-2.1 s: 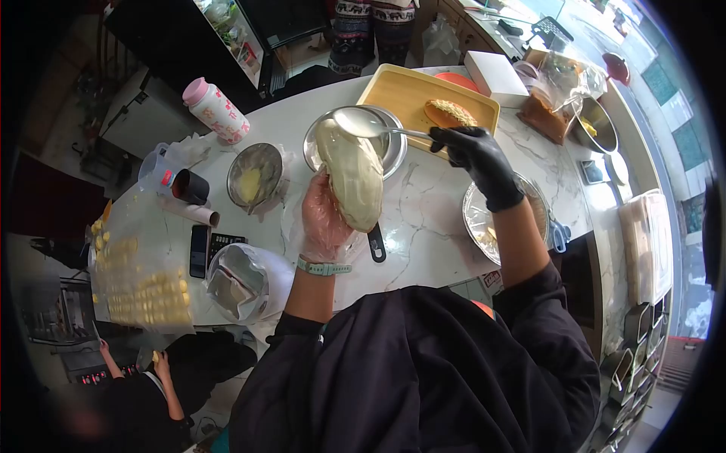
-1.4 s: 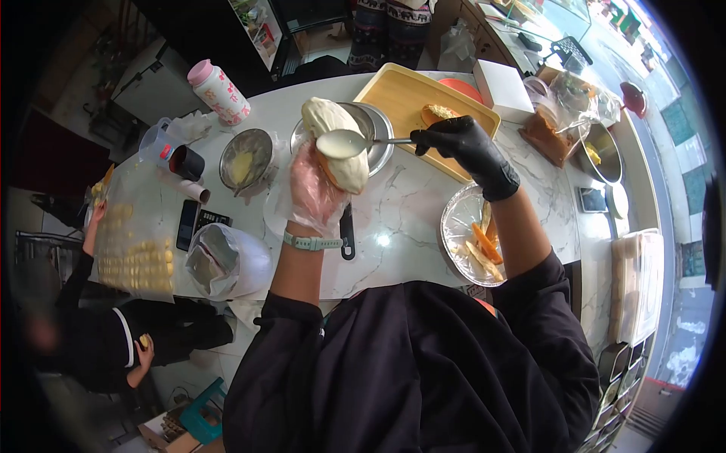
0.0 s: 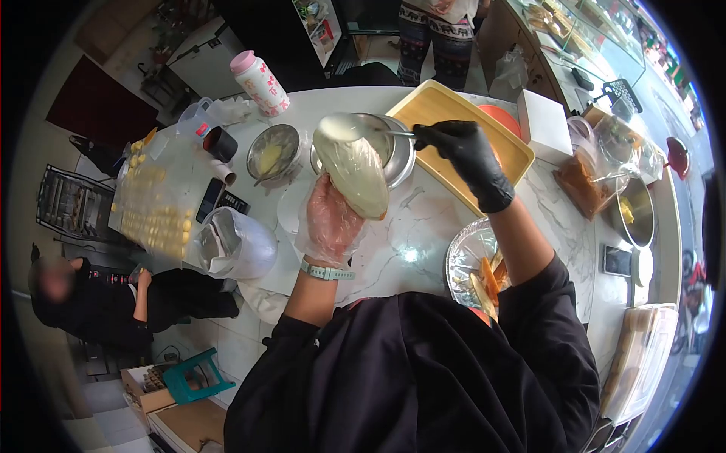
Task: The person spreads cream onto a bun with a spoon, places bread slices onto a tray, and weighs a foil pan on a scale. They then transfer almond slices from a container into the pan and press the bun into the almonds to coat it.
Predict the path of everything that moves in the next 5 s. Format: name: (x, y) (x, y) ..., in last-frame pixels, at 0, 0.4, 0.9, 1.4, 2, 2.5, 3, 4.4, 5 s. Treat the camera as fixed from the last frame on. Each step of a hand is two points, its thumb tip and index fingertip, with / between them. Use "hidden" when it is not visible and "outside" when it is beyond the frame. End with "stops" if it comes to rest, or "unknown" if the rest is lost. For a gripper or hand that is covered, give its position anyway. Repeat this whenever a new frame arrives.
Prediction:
cream-coated bun: (353, 170) (351, 174) (318, 171) (308, 176) (325, 166) (331, 163) (300, 150) (325, 154) (309, 149)
long metal spoon: (372, 130) (376, 117) (387, 142) (378, 137) (348, 116) (343, 118) (349, 138) (357, 110) (347, 131)
left hand: (327, 171)/(351, 151) (329, 176)/(353, 157) (299, 176)/(314, 162) (289, 181)/(305, 164) (302, 168)/(316, 152) (304, 164)/(321, 148) (280, 158)/(292, 140) (304, 157)/(323, 137) (290, 155)/(305, 135)
right hand: (420, 129)/(418, 140) (416, 118)/(415, 127) (402, 148)/(410, 153) (407, 143)/(409, 151) (386, 147)/(392, 146) (383, 147)/(380, 137) (387, 173)/(386, 162) (395, 152)/(396, 142) (393, 159)/(391, 155)

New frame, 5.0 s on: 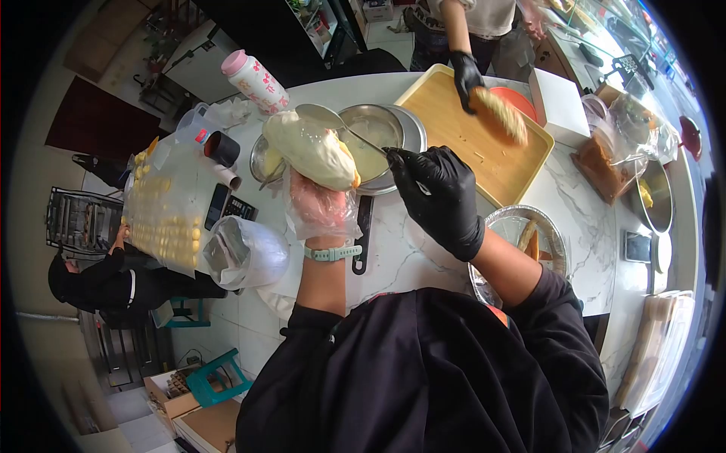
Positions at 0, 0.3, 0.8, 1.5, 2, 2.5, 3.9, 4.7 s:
cream-coated bun: (311, 151) (305, 153) (308, 154) (323, 145) (300, 137) (296, 135) (298, 133) (325, 135)
long metal spoon: (349, 130) (376, 136) (396, 109) (351, 111) (353, 125) (361, 127) (363, 147) (373, 159)
left hand: (290, 159)/(304, 135) (289, 162)/(301, 142) (293, 162)/(303, 142) (305, 151)/(319, 130) (290, 145)/(296, 124) (280, 142)/(287, 121) (282, 140)/(289, 121) (307, 142)/(325, 122)
right hand: (404, 158)/(401, 153) (390, 149)/(401, 153) (438, 125)/(430, 135) (391, 147)/(384, 134) (392, 173)/(386, 154) (402, 175)/(393, 156) (407, 207)/(405, 174) (436, 196)/(427, 172)

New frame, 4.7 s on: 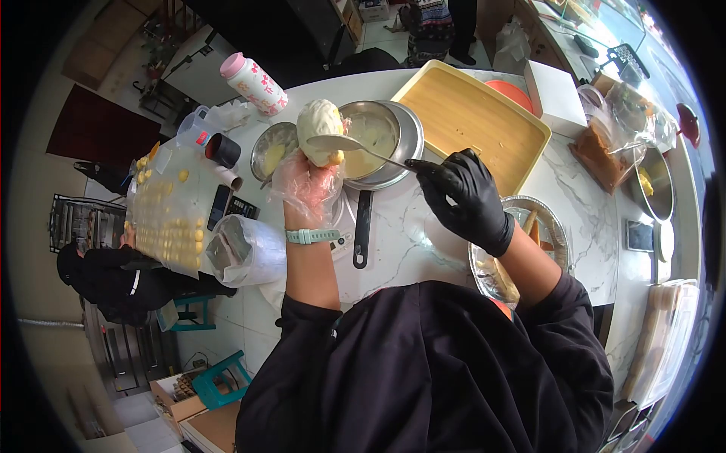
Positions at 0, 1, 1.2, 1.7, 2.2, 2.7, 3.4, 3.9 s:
cream-coated bun: (321, 131) (329, 144) (332, 154) (333, 164) (334, 181) (335, 178) (347, 165) (341, 159)
long metal spoon: (366, 149) (373, 149) (387, 111) (380, 95) (373, 115) (384, 101) (363, 113) (334, 147)
left hand: (304, 138)/(321, 119) (307, 143)/(336, 126) (312, 146)/(342, 128) (312, 160)/(344, 135) (309, 172)/(342, 149) (310, 173)/(344, 150) (314, 164)/(340, 143) (295, 164)/(326, 137)
right hand: (430, 185)/(419, 160) (437, 152)/(427, 147) (451, 125)/(438, 122) (449, 111)/(430, 110) (442, 115)/(424, 119) (440, 115)/(429, 118) (424, 119)/(418, 117) (385, 125)/(386, 120)

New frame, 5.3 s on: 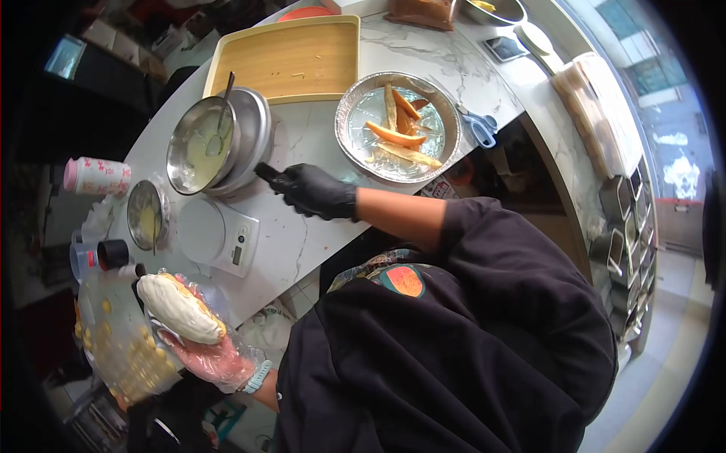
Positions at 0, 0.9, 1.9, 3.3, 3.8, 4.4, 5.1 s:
cream-coated bun: (181, 308) (154, 357) (179, 436) (194, 430) (159, 397) (116, 354) (139, 412)
long metal spoon: (222, 113) (508, 40) stops
steel bowl of white cream: (202, 145) (488, 48) (494, 49) stops
saucepan with black handle: (230, 145) (494, 70) stops
white digital kitchen scale: (217, 236) (217, 236) (217, 236) (237, 213) (273, 197) stops
bunch of bread slices: (399, 128) (399, 128) (399, 128) (399, 128) (399, 128) (385, 126) (324, 68)
left hand: (164, 336)/(168, 300) (159, 386)/(154, 363) outside/(175, 433) (204, 446)/(193, 434) (169, 423)/(150, 394) (123, 386)/(107, 356) (146, 430)/(137, 411)
right hand: (272, 182)/(280, 197) (515, 119)/(509, 128) (556, 60)/(569, 48) (213, 242)/(190, 217) (297, 127)/(294, 73) (398, 149)/(386, 131) (311, 67)/(301, 56)

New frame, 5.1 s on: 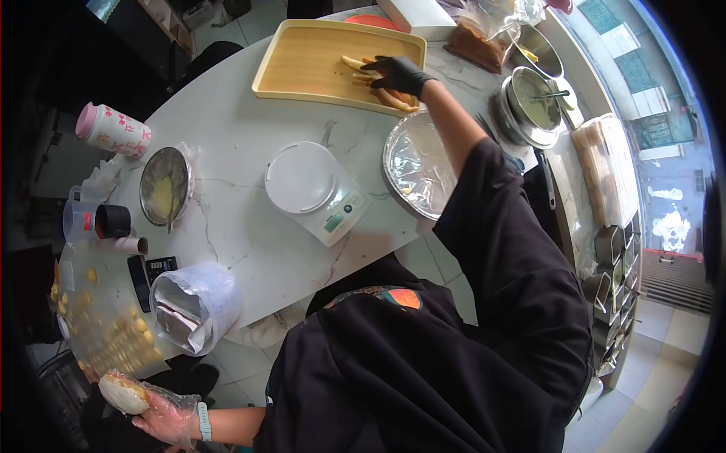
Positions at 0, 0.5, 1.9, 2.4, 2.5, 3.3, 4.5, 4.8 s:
cream-coated bun: (124, 393) (116, 380) (162, 425) (154, 415) (151, 411) (105, 353) (169, 356) (150, 409)
round foil pan: (431, 164) (438, 169) (297, 164) stops
rectangular metal almond container: (609, 246) (609, 246) (609, 246) (609, 246) (609, 246) hidden (624, 243) (506, 193)
left hand: (131, 414)/(121, 391) (123, 402)/(113, 380) (177, 451)/(153, 421) (170, 439)/(146, 408) (164, 434)/(142, 404) (119, 340)/(105, 313) (179, 398)/(155, 347) (160, 436)/(135, 401)
right hand: (372, 79)/(364, 65) (406, 199)/(407, 189) (348, 131)/(356, 134) (374, 229)/(350, 209) (373, 232)/(350, 210) (486, 256)/(484, 252) (631, 266)/(631, 263) (525, 225)/(518, 219)

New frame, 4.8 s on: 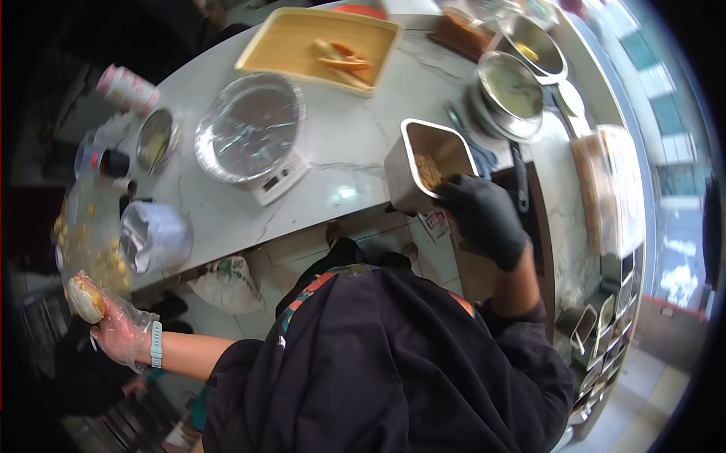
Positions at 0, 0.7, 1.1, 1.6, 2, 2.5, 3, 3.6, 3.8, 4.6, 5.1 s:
cream-coated bun: (86, 299) hidden hidden hidden (98, 350) (98, 340) hidden hidden hidden hidden (120, 354)
rectangular metal almond container: (430, 166) (322, 128) (341, 132) stops
handful of almond slices: hidden hidden hidden hidden (333, 133) (287, 112) (256, 138) stops
handful of almond slices: hidden hidden hidden hidden hidden hidden hidden hidden (337, 139) (259, 126) (252, 134)
right hand: (449, 206)/(439, 197) (331, 123)/(329, 109) (329, 149)/(322, 131) (333, 143)/(324, 130) (338, 129)/(336, 130) (268, 122)/(266, 111) (252, 114)/(247, 115) (332, 148)/(330, 144) (342, 138)/(338, 135) (260, 126)/(256, 125) (328, 136)/(334, 129)

